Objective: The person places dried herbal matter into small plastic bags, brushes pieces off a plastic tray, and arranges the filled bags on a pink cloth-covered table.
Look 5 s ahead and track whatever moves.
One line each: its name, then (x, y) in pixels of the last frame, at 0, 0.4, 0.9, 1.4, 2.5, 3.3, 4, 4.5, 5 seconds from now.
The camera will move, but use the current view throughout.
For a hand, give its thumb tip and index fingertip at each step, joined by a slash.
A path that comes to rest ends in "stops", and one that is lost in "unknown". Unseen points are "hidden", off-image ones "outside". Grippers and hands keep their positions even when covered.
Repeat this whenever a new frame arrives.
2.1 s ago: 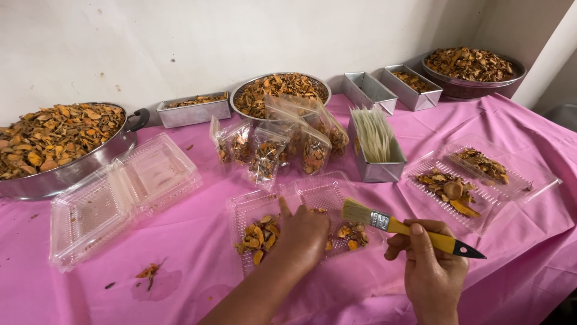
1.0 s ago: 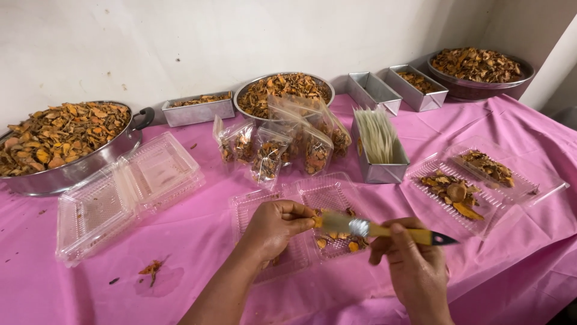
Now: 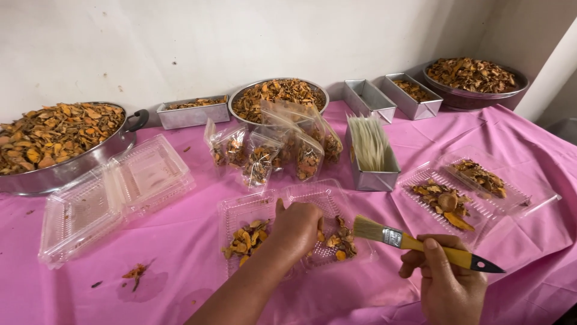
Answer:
yellow-handled paintbrush: (422, 246) (386, 244) (401, 239) (414, 248) (415, 246) (392, 242) (412, 250) (398, 233) (388, 231)
dried orange herb slice: (320, 236) (312, 224) (260, 229) hidden hidden hidden hidden hidden hidden
dried orange herb slice: hidden (307, 249) (307, 249) hidden (317, 239) (262, 224) hidden hidden hidden
dried brown herb piece: hidden hidden (304, 220) (304, 220) (304, 220) (304, 220) (316, 221) (324, 222) (318, 226)
left hand: (310, 233)/(317, 239) (308, 224)/(307, 220) (236, 233)/(262, 230) (314, 261)/(315, 258) (315, 235)/(324, 237) (265, 221)/(270, 216) (310, 228)/(310, 235) (327, 222)/(328, 223) (319, 225)/(320, 217)
right hand: (431, 240)/(420, 241) (390, 243)/(382, 243) (408, 233)/(399, 237) (423, 243)/(412, 243) (422, 241)/(410, 243) (396, 241)/(388, 241) (419, 245)/(406, 245) (401, 237)/(392, 233) (395, 233)/(384, 230)

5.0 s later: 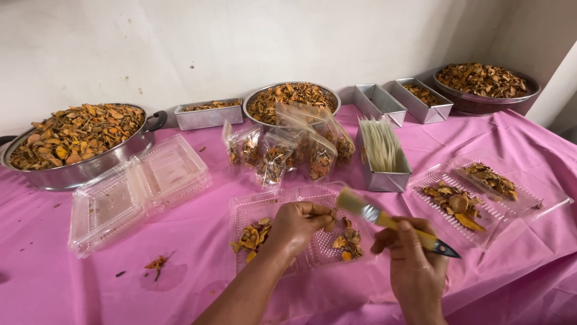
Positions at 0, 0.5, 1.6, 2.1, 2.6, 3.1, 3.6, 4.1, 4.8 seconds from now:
yellow-handled paintbrush: (398, 226) (419, 240) (383, 251) (388, 239) (414, 239) (426, 242) (431, 244) (435, 246) (389, 249)
long dried orange herb slice: (339, 242) (339, 242) (322, 220) (309, 231) hidden hidden hidden hidden hidden
left hand: (331, 221)/(331, 213) (249, 222)/(259, 235) (316, 216)/(319, 212) (309, 227)/(312, 226) (284, 239)/(288, 243) (329, 244)/(333, 244) (319, 224)/(321, 229) (320, 223)/(324, 219) (332, 217)/(333, 217)
right hand: (405, 228)/(394, 225) (423, 235)/(415, 238) (385, 245)/(376, 247) (391, 238)/(381, 237) (419, 235)/(410, 237) (431, 239)/(422, 242) (438, 241)/(427, 244) (442, 240)/(431, 244) (392, 243)/(383, 248)

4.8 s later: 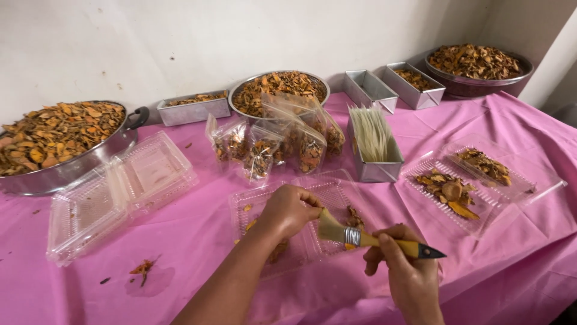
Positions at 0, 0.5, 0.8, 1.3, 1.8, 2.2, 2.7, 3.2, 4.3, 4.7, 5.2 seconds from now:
yellow-handled paintbrush: (380, 242) (411, 222) (426, 224) (453, 233) (396, 236) (394, 235) (398, 224) (416, 225) (424, 230) (393, 246) (391, 241)
dried brown herb piece: hidden hidden hidden hidden (326, 215) (323, 212) (322, 222) (292, 207) hidden hidden hidden
round dried orange herb slice: (350, 246) (350, 246) (350, 246) (350, 246) (350, 246) (350, 246) (350, 246) (350, 246) (332, 221) (325, 212) hidden
left hand: (322, 212)/(323, 211) (247, 224)/(259, 233) (299, 221)/(299, 226) (326, 230)/(336, 236) (333, 226)/(340, 221) (328, 226)/(331, 212) (324, 236)/(326, 223) (292, 217)/(295, 210) (330, 239)/(331, 248) (329, 221)/(330, 212) (321, 234)/(328, 217)
right hand: (383, 236)/(374, 242) (416, 221)/(407, 218) (434, 222)/(426, 222) (459, 229)/(451, 228) (399, 234)/(393, 234) (398, 231)/(392, 231) (403, 219)/(398, 224) (420, 218)/(416, 224) (429, 224)/(423, 227) (396, 240)/(387, 244) (398, 242)/(388, 243)

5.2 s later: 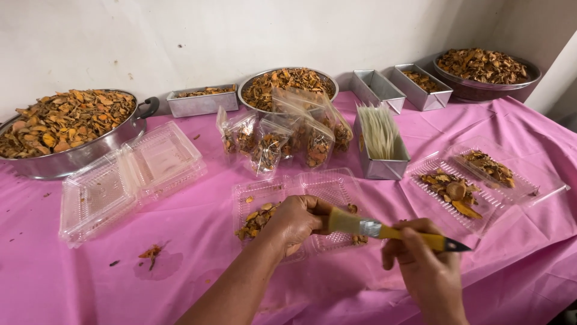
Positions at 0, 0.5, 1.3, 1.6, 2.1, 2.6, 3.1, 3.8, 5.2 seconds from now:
yellow-handled paintbrush: (398, 234) (429, 227) (445, 231) (436, 230) (401, 224) (422, 232) (439, 233) (425, 224) (423, 238)
dried brown herb clump: (359, 238) (359, 238) (352, 234) (342, 211) (327, 222) (271, 207) hidden hidden hidden
dried orange-brown herb piece: hidden (350, 217) (350, 217) (350, 217) (350, 217) (350, 217) (350, 217) (335, 210) hidden
left hand: (328, 227)/(336, 211) (266, 227)/(265, 228) (342, 237)/(335, 243) (346, 214)/(346, 221) (330, 213)/(335, 215) (280, 212)/(278, 215) (331, 224)/(331, 222) (337, 216)/(337, 208) unknown
right hand: (405, 235)/(395, 236) (432, 220)/(426, 225) (451, 225)/(445, 231) (441, 226)/(435, 229) (405, 219)/(397, 221) (425, 226)/(417, 230) (446, 226)/(438, 231) (428, 220)/(422, 222) (431, 236)/(421, 235)

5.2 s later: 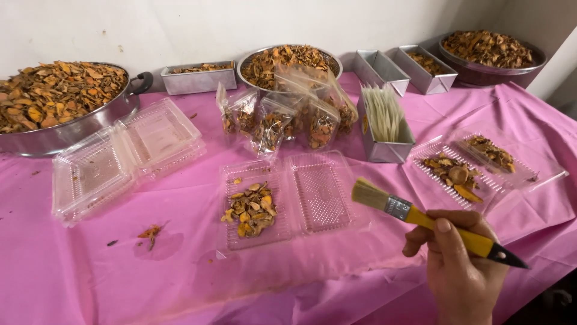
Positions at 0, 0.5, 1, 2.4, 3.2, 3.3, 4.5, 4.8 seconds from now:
yellow-handled paintbrush: (435, 225) (444, 236) (393, 246) (313, 183) (291, 192) (300, 182) (368, 204) (364, 212)
clear plastic clamshell tray: (290, 200) (290, 200) (290, 200) (319, 209) (320, 214) (321, 215) (317, 211) (317, 212)
right hand: (443, 223)/(432, 221) (456, 234)/(444, 229) (401, 249)/(383, 244) (303, 188)/(303, 183) (285, 193)/(284, 194) (293, 188)/(292, 191) (371, 217)/(351, 197) (401, 166)/(384, 159)

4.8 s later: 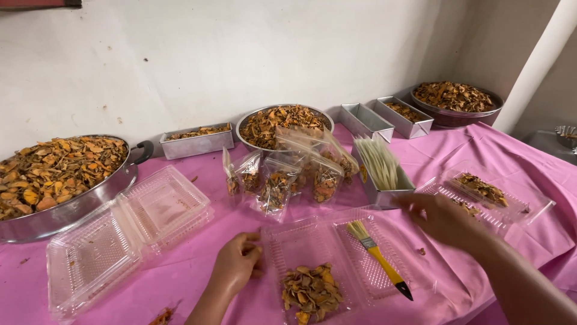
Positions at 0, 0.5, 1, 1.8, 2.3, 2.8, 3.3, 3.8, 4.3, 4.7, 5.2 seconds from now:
small clear zip bag: hidden hidden (346, 148) (267, 233) (275, 244) (285, 243) (292, 243) (263, 246) (258, 249) (262, 248) (265, 250)
handful of dried herb slices: hidden hidden hidden hidden hidden hidden hidden hidden (313, 281) (304, 272) (300, 237)
left hand: (258, 247)/(261, 239) (250, 238)/(250, 219) (270, 236)/(255, 206) (261, 266)/(243, 198) (297, 268)/(262, 206) (305, 277)/(272, 208) (299, 267)/(285, 219) (289, 265)/(272, 213) (280, 266)/(267, 213) (281, 268)/(272, 214) (270, 263)/(273, 217)
right hand: (409, 208)/(391, 203) (399, 161)/(397, 163) (388, 165)/(382, 167) (304, 228)/(297, 231) (279, 242)/(276, 226) (297, 231)/(282, 234) (292, 246)/(285, 241) (274, 251)/(261, 250) (331, 295)/(303, 267) (309, 275)/(300, 275) (303, 246)/(295, 237)

